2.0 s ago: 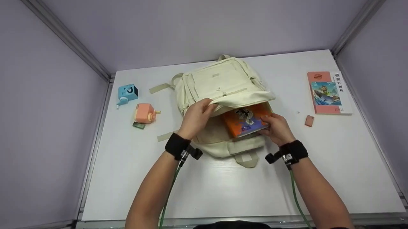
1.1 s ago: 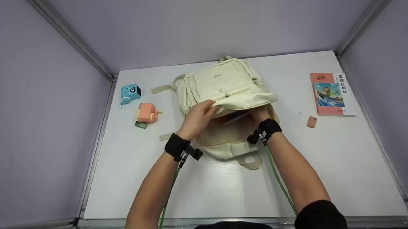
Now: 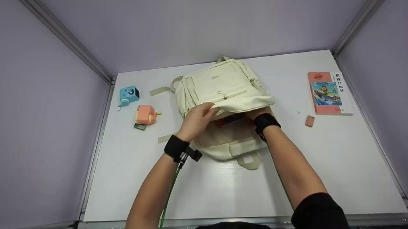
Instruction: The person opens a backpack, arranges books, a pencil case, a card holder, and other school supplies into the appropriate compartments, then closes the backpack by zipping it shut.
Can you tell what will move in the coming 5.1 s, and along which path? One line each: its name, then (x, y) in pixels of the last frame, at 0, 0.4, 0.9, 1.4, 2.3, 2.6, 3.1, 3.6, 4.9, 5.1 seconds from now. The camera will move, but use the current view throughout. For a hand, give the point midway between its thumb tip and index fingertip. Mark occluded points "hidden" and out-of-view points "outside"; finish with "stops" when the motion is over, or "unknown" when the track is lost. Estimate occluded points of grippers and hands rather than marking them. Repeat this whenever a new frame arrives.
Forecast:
pink and white illustrated book: (329, 93) (329, 93) (329, 93) (329, 93) (320, 87) (306, 84) (288, 84) (290, 85) (296, 84) (298, 88)
right hand: (244, 99) (243, 102) (285, 108) (323, 103) (316, 99) (302, 97) (292, 97) (300, 100) (312, 94) (315, 99)

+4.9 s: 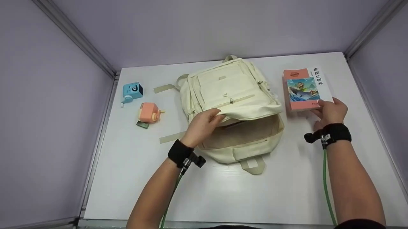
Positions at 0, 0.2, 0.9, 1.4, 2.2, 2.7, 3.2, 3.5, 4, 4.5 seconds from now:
pink and white illustrated book: (307, 89) (309, 94) (310, 133) (276, 135) (242, 126) (236, 126) (233, 127) (232, 127) hidden hidden
left hand: (224, 117) (224, 117) (224, 116) (224, 116) (224, 117) (225, 118) (225, 119) (225, 119) (225, 121) (230, 134)
right hand: (323, 99) (326, 105) (337, 137) (297, 134) (254, 114) (252, 113) unknown

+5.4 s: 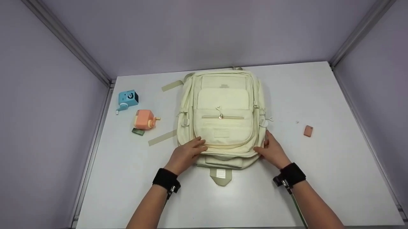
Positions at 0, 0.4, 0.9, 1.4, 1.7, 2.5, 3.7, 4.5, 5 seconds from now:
left hand: (206, 150) (225, 146) (243, 147) (243, 148) (243, 148) (244, 148) (255, 142) (254, 143) (241, 151)
right hand: (261, 137) (260, 137) (262, 132) (265, 117) (265, 118) (268, 128) (267, 132) (267, 144) (267, 144)

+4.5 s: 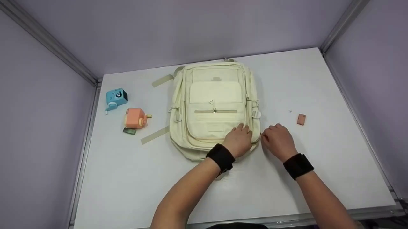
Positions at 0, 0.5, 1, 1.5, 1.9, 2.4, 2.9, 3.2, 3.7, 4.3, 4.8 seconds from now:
left hand: (249, 135) (237, 144) (231, 142) (231, 141) (231, 142) (219, 147) (209, 142) (209, 142) (211, 145) (224, 142) (222, 141)
right hand: (263, 135) (262, 135) (262, 137) (259, 146) (252, 151) (250, 150) (249, 151) (246, 153) (246, 153) (245, 154) (236, 152)

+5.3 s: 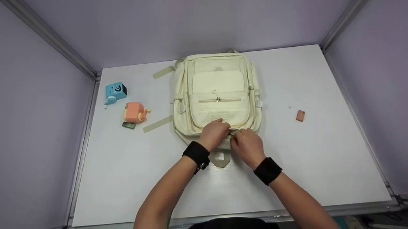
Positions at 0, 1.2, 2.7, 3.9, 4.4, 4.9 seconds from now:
left hand: (227, 129) (213, 130) (214, 129) (215, 141) (214, 138) (203, 138)
right hand: (236, 139) (245, 133) (218, 138) (222, 129) (222, 131) (223, 133)

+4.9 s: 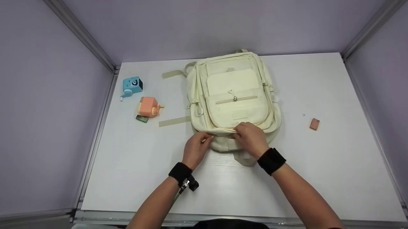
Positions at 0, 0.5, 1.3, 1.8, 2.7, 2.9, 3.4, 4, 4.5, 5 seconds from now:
left hand: (214, 138) (206, 136) (205, 138) (200, 134) (192, 129) (191, 126) (189, 115) (188, 110) (189, 108) (192, 104)
right hand: (233, 134) (232, 133) (213, 133) (214, 132) (213, 132) (215, 132) (215, 133) (213, 134) (207, 133) (204, 135)

